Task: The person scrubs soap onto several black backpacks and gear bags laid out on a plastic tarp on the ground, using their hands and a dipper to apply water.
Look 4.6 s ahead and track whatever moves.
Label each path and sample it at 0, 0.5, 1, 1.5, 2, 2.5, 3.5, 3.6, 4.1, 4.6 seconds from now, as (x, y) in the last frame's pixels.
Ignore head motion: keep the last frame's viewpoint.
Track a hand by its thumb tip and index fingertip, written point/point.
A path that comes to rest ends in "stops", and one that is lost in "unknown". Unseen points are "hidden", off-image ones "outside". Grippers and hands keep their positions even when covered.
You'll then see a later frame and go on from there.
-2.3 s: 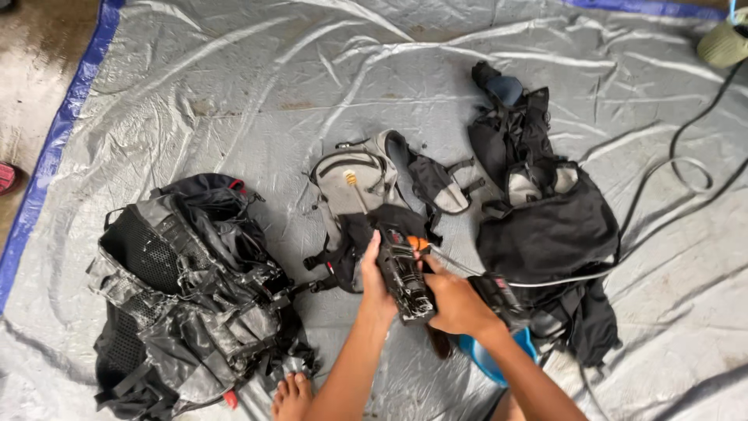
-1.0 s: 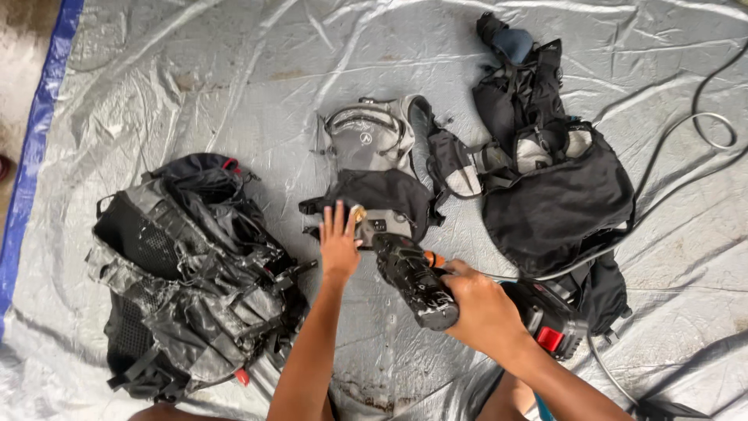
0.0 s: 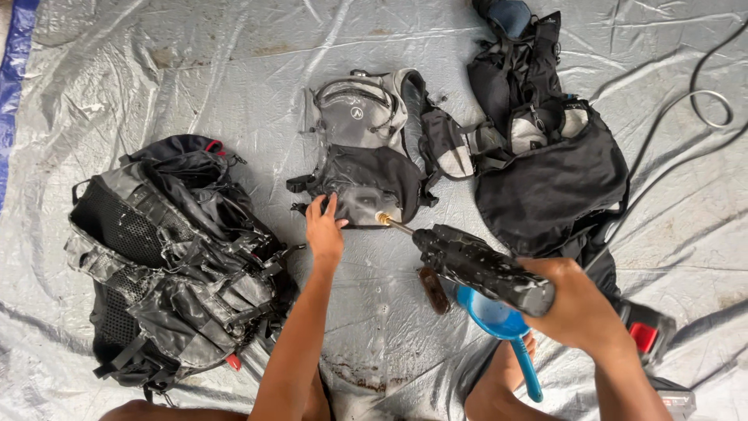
black cordless pressure washer gun: (491, 272) (446, 274) (432, 289) (454, 296) (466, 246) (499, 243) (432, 243) (436, 242) (439, 236) (465, 225)
small grey and black backpack: (365, 150) (385, 136) (390, 137) (388, 139) (387, 141) (384, 137) (388, 145) (387, 144) (393, 143) (377, 143)
left hand: (345, 223)/(336, 198) (352, 208)/(343, 177) (360, 215)/(351, 178) (376, 224)/(347, 180) (399, 249)/(398, 209) (399, 252)/(398, 209) (346, 183)/(319, 174) (368, 193)/(345, 177) (381, 200)/(346, 186) (394, 219)/(403, 166)
right hand: (528, 315)/(522, 269) (463, 306)/(465, 288) (471, 332)/(460, 314) (486, 338)/(485, 316) (482, 288)/(489, 270) (524, 290)/(522, 266) (466, 287)/(457, 268) (461, 280)/(457, 261) (468, 274)/(462, 261) (497, 274)/(485, 254)

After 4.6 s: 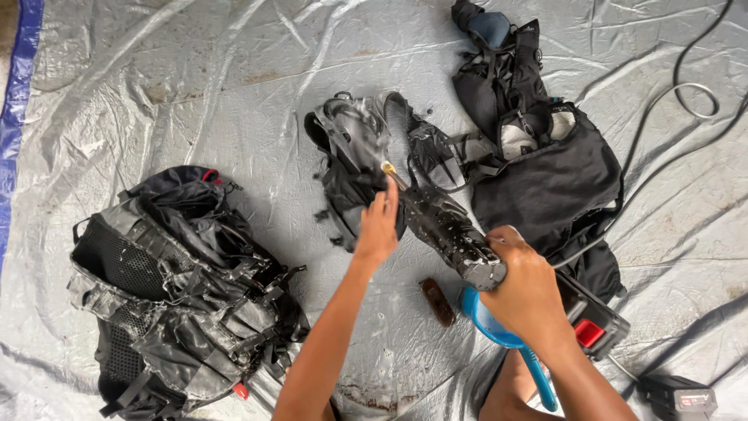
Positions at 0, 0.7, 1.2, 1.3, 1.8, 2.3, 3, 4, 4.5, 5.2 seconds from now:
black cordless pressure washer gun: (458, 239) (437, 256) (445, 252) (447, 247) (447, 249) (449, 223) (490, 207) (468, 230) stops
small grey and black backpack: (362, 167) (352, 173) (351, 174) (350, 173) (351, 176) (365, 192) (365, 197) (353, 211) stops
left hand: (390, 236)/(394, 184) (389, 241)/(375, 219) (350, 225)/(329, 201) (329, 216)/(304, 189) (379, 252)/(370, 219) (403, 303)/(398, 255) (375, 276)/(380, 266) (389, 231)/(381, 213) (380, 229)/(369, 208) (401, 231)/(386, 214)
right hand: (493, 286)/(481, 266) (470, 296)/(466, 278) (473, 284)/(469, 273) (475, 282)/(475, 270) (477, 279)/(473, 269) (469, 241)/(464, 232) (496, 237)/(505, 222) (434, 206)/(439, 179) (423, 193)/(431, 190) (391, 203)/(387, 205)

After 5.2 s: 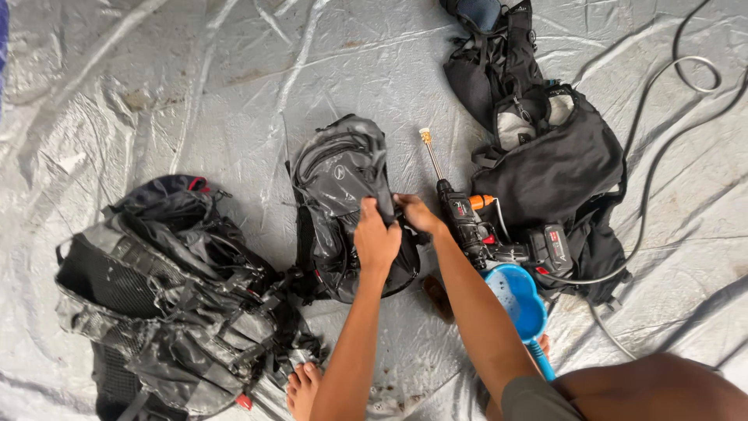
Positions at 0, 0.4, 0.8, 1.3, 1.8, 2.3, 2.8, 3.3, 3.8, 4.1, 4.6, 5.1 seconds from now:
small grey and black backpack: (349, 208) (358, 209) (364, 232) (369, 234) (367, 233) (366, 232) stops
brown scrub brush: (437, 299) (437, 299) (436, 312) (512, 312) (475, 300) (433, 287) (363, 203) (345, 194) (323, 228) (315, 208) (330, 196) (339, 221)
left hand: (397, 227)/(380, 210) (412, 265)/(360, 219) (406, 306)/(376, 256) (391, 314)/(350, 270) (388, 319)/(358, 267) (385, 311)/(353, 273) (385, 313)/(360, 270) stops
right hand: (385, 198)/(381, 199) (421, 281)/(435, 284) (429, 311)/(442, 305) (502, 315)/(508, 289) (485, 315)/(490, 298) (430, 297)/(431, 291) (358, 217)/(331, 199) (348, 220)/(325, 201) (323, 232)/(298, 219) (314, 222)/(300, 221) (323, 211)/(303, 202) (336, 235)/(316, 224)

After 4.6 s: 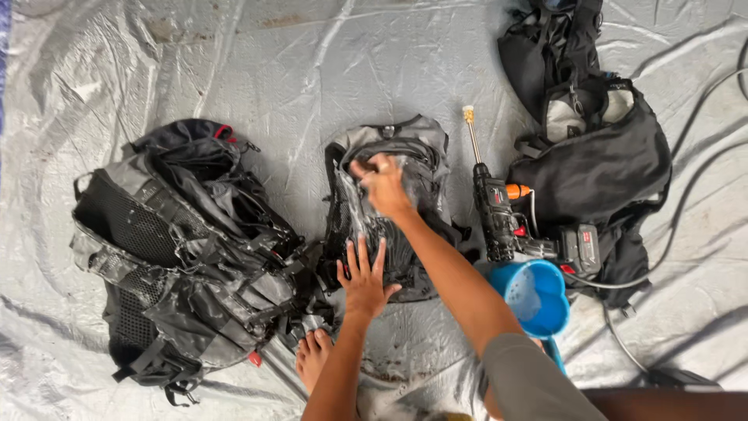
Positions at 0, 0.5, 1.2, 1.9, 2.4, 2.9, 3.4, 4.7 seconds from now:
small grey and black backpack: (388, 210) (388, 210) (392, 211) (403, 206) (401, 208) stops
brown scrub brush: (368, 167) (373, 194) (411, 203) (403, 292) (415, 276) (377, 311) (419, 272) (415, 285)
left hand: (401, 293)/(384, 248) (402, 291)/(384, 247) (385, 283)/(386, 245) (384, 264)/(377, 229) (390, 270)/(399, 248) (384, 257)/(394, 239) (376, 258)/(389, 238) (389, 274)/(390, 235)
right hand: (356, 181)/(337, 170) (366, 208)/(347, 194) (395, 225)/(378, 215) (400, 307)/(383, 300) (401, 287)/(408, 263) (384, 294)/(372, 278) (416, 284)/(410, 262) (413, 292)/(413, 269)

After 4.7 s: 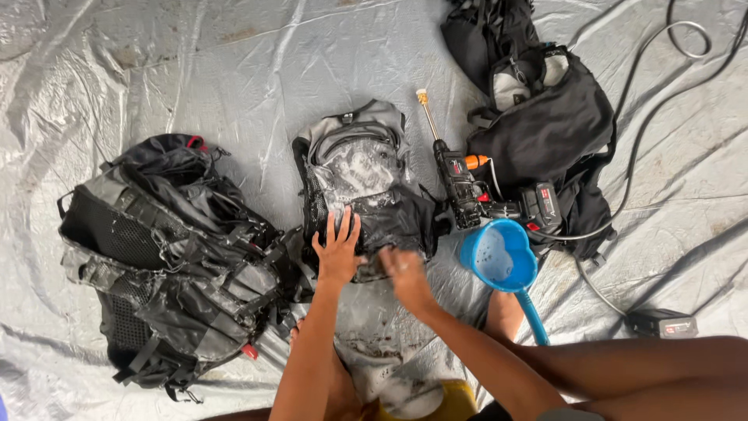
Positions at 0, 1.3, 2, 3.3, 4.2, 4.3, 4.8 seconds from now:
small grey and black backpack: (366, 191) (366, 194) (362, 191) (363, 195) (362, 217) stops
brown scrub brush: (392, 260) (368, 273) (369, 217) (344, 183) (380, 217) (379, 227) (397, 189)
left hand: (367, 253)/(362, 215) (350, 282)/(361, 221) (361, 278)/(367, 240) (393, 278)/(370, 250) (361, 254)/(357, 216) (357, 259)/(351, 219) (347, 264)/(350, 218)
right hand: (392, 267)/(388, 245) (373, 276)/(357, 261) (368, 234)/(359, 215) (338, 204)/(325, 179) (384, 228)/(371, 210) (383, 235)/(368, 221) (389, 207)/(374, 188)

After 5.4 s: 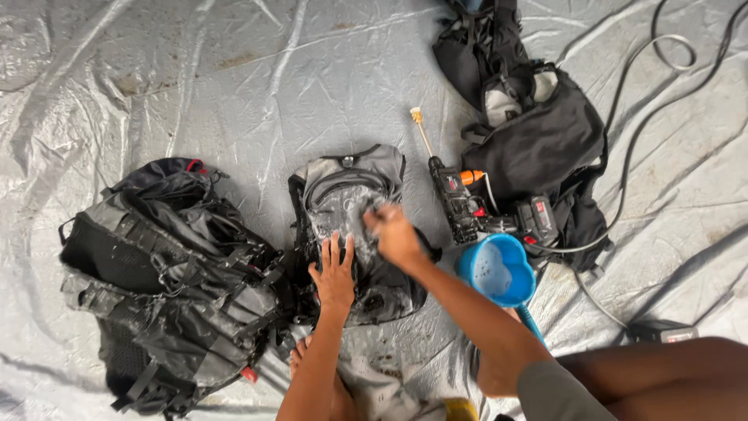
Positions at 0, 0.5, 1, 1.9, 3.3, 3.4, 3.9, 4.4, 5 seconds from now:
brown scrub brush: (375, 218) (361, 235) (351, 201) (383, 206) (409, 250) (411, 244) (418, 240) (396, 239) (404, 233)
left hand: (342, 277)/(353, 239) (354, 290)/(359, 250) (357, 291)/(362, 250) (352, 283)/(364, 247) (398, 263)/(374, 221) (394, 266)/(359, 225) (376, 215)/(387, 186) (374, 209)/(374, 195) (347, 226)/(350, 229)
right hand: (374, 228)/(362, 210) (357, 249)/(334, 236) (347, 225)/(330, 202) (375, 228)/(362, 212) (400, 255)/(407, 231) (398, 250)/(408, 225) (410, 240)/(425, 217) (388, 251)/(397, 222) (399, 247)/(412, 223)

